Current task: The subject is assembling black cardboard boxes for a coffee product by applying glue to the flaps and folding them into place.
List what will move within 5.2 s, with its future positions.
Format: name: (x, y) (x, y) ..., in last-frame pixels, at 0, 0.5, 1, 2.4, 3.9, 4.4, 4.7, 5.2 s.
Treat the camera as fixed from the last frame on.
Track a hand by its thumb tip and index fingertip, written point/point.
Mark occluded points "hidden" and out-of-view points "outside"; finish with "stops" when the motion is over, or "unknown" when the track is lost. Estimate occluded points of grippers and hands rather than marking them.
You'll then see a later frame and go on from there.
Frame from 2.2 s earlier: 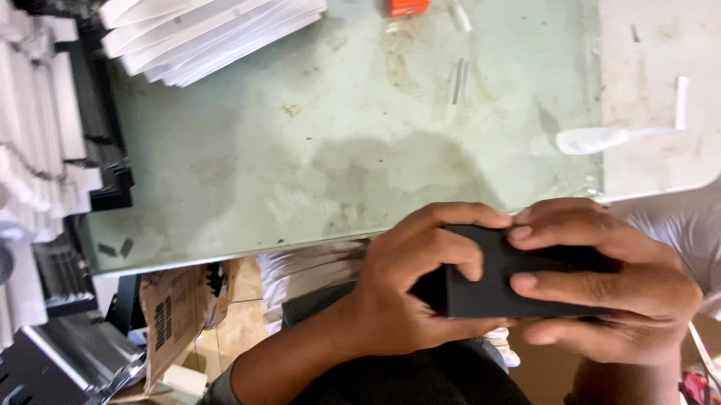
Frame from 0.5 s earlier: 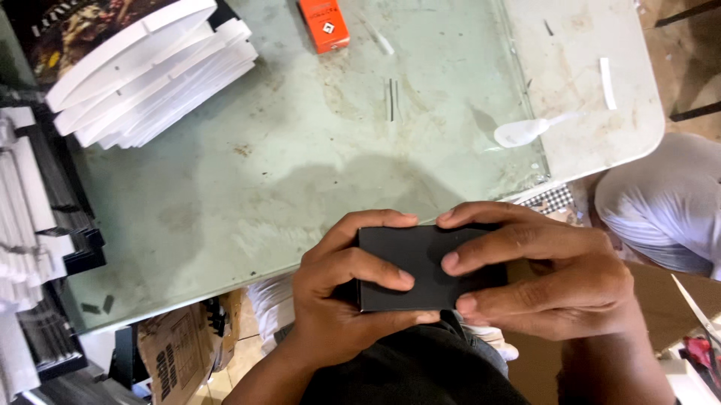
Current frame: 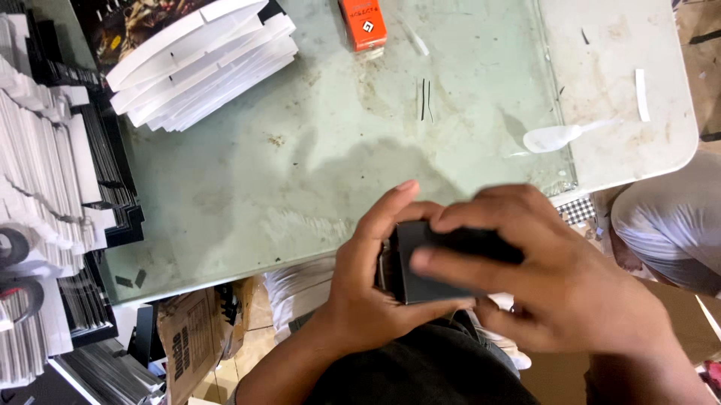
black cardboard coffee box: (451, 261) (439, 203) (350, 167) (331, 195) (347, 194) (345, 193) (338, 193) (342, 185)
small white plastic glue bottle: (552, 138) (552, 138) (552, 138) (456, 210) (543, 156) stops
left hand: (468, 303)/(410, 183) (373, 241)/(337, 149) (334, 199)/(300, 135) (314, 191)/(303, 144) (331, 198)/(316, 147) (329, 203)/(313, 148) (325, 204)/(312, 146) (324, 174)/(320, 128)
right hand: (466, 296)/(423, 260) (475, 254)/(532, 137) (580, 153)/(667, 117) (450, 214)/(447, 221) (427, 212)/(426, 212) (419, 232)/(407, 201) (418, 235)/(402, 202) (410, 235)/(398, 212)

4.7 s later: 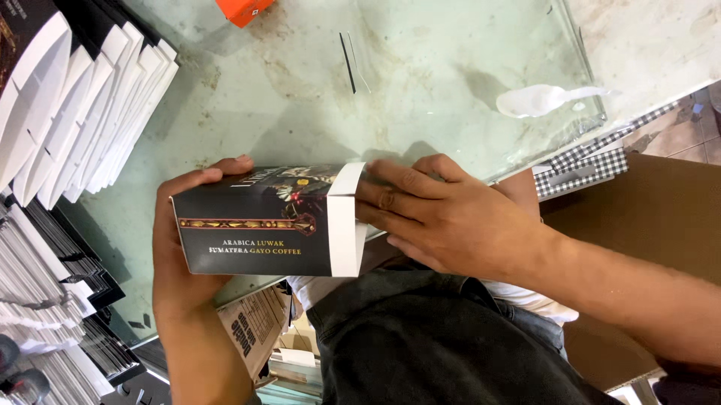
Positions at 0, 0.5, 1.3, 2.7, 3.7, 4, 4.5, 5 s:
black cardboard coffee box: (270, 220) (269, 212) (270, 210) (291, 296) (279, 252) (281, 256) (282, 254) (276, 249)
small white plastic glue bottle: (533, 100) (533, 100) (533, 100) (533, 100) (464, 253) (418, 232) (409, 257) (454, 213)
left hand: (259, 236)/(216, 179) (241, 208)/(218, 154) (246, 221)/(220, 152) (238, 350)/(226, 251) (246, 276)/(229, 208) (241, 275)/(226, 213) (242, 275)/(230, 213) (242, 273)/(224, 207)
right hand: (387, 235)/(357, 202) (383, 233)/(361, 210) (391, 219)/(361, 213) (380, 254)/(376, 239) (468, 270)/(452, 243) (412, 244)/(435, 229) (412, 263)/(422, 253) (452, 223)/(458, 196)

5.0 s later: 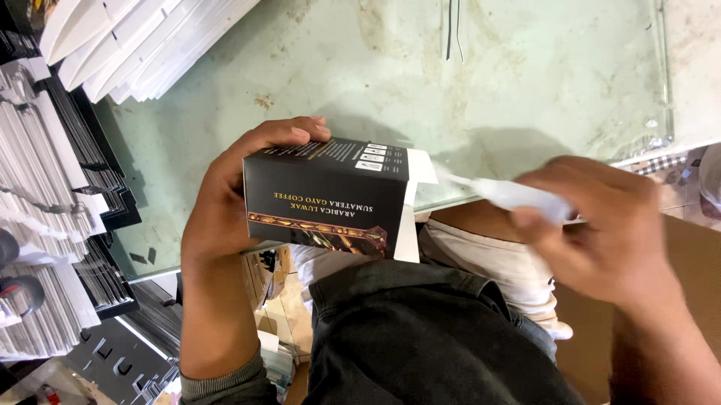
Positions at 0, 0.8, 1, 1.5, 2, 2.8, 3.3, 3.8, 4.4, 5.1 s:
black cardboard coffee box: (335, 199) (335, 200) (337, 202) (343, 204) (340, 206) (340, 194) (344, 176) (342, 148) stops
small white plastic glue bottle: (522, 198) (610, 106) (610, 106) (610, 106) (610, 106) (610, 106) (610, 106) (547, 171) (509, 148) (473, 171)
left hand: (309, 211)/(306, 139) (309, 211)/(307, 145) (312, 206)/(313, 147) (315, 207)/(319, 151) (307, 215)/(316, 154) (320, 228)/(321, 142) (279, 227)/(269, 152) (339, 211)/(338, 77) (341, 208)/(326, 67) (334, 208)/(324, 71)
right hand: (517, 207)/(518, 186) (577, 189)/(647, 182) (436, 210)/(435, 191) (425, 224)/(409, 202) (460, 233)/(407, 212) (436, 212)/(416, 185) (569, 164)/(660, 97) (574, 185)/(560, 165) (513, 149)/(505, 140) (466, 173)/(476, 165)

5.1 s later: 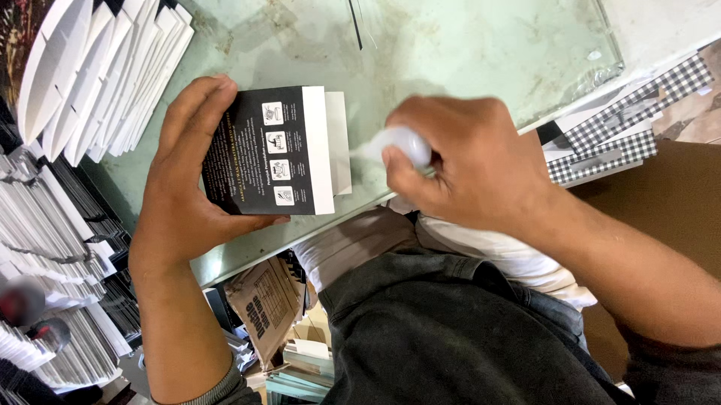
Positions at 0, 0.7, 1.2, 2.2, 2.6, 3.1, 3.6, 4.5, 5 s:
black cardboard coffee box: (274, 151) (274, 150) (261, 165) (268, 219) (272, 228) (272, 229) (267, 223) (262, 176) (307, 160)
small white plastic glue bottle: (399, 146) (397, 114) (615, 26) (505, 192) (475, 161) (475, 160) (461, 233) (574, 2) (564, 15)
left hand: (287, 210)/(234, 88) (286, 210)/(233, 86) (281, 209)/(185, 97) (286, 271)/(208, 130) (290, 279)/(214, 134) (291, 287)/(213, 133) (287, 268)/(204, 127) (284, 237)/(192, 106) (318, 223)/(252, 97)
right hand: (389, 149)/(400, 140) (385, 109)/(392, 123) (623, 42)/(626, 39) (492, 211)/(480, 173) (470, 160)/(466, 163) (468, 159)/(468, 158) (446, 247)/(447, 236) (558, 26)/(572, 4) (421, 162)/(403, 152)

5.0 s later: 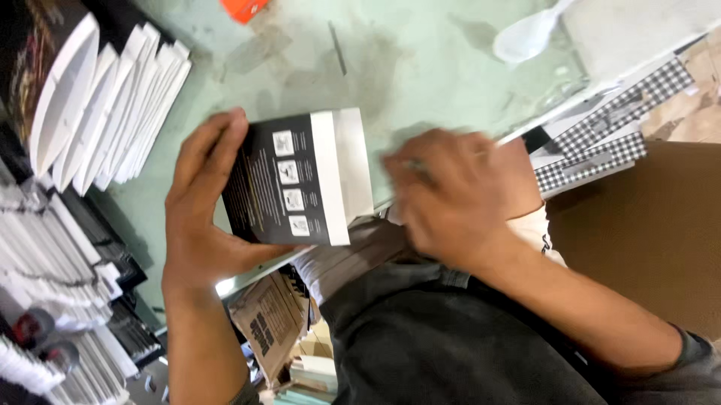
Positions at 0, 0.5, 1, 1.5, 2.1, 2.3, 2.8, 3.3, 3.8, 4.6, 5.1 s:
black cardboard coffee box: (295, 178) (296, 170) (289, 162) (265, 122) (268, 112) (272, 114) (278, 115) (294, 107) (298, 108) (264, 122) (296, 172)
left hand: (309, 237)/(240, 124) (319, 220)/(266, 115) (311, 215)/(265, 103) (233, 177)/(140, 116) (338, 221)/(309, 168) (339, 225)/(309, 169) (333, 230)/(304, 183) (341, 212)/(314, 170) (330, 224)/(301, 188) (290, 244)/(282, 232) (300, 269)/(222, 224)
right hand: (403, 175)/(386, 166) (373, 180)/(361, 173) (354, 179)/(347, 174) (329, 201)/(328, 164) (334, 182)/(315, 162) (331, 168)/(339, 179) (345, 161)/(360, 150) (332, 176)/(349, 175) (360, 163)/(391, 147) (333, 148)/(355, 184) (401, 162)/(366, 156)

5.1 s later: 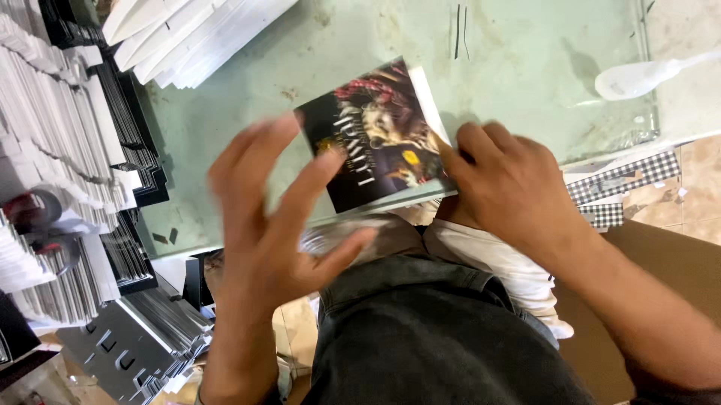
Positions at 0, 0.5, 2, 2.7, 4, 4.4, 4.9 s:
black cardboard coffee box: (370, 136) (376, 146) (301, 162) (301, 161) (301, 162) (303, 163) (318, 151)
small white plastic glue bottle: (634, 79) (650, 77) (421, 122) (423, 154) (420, 194) (589, 118) (628, 84)
left hand: (381, 225)/(332, 154) (380, 222)/(358, 80) (291, 215)/(286, 98) (291, 214)/(285, 100) (286, 216)/(284, 101) (294, 216)/(286, 105) (315, 204)/(288, 94)
right hand: (474, 158)/(445, 141) (625, 101)/(685, 47) (429, 130)/(428, 129) (422, 159)/(421, 163) (420, 198)/(427, 211) (609, 118)/(589, 116) (617, 105)/(621, 79)

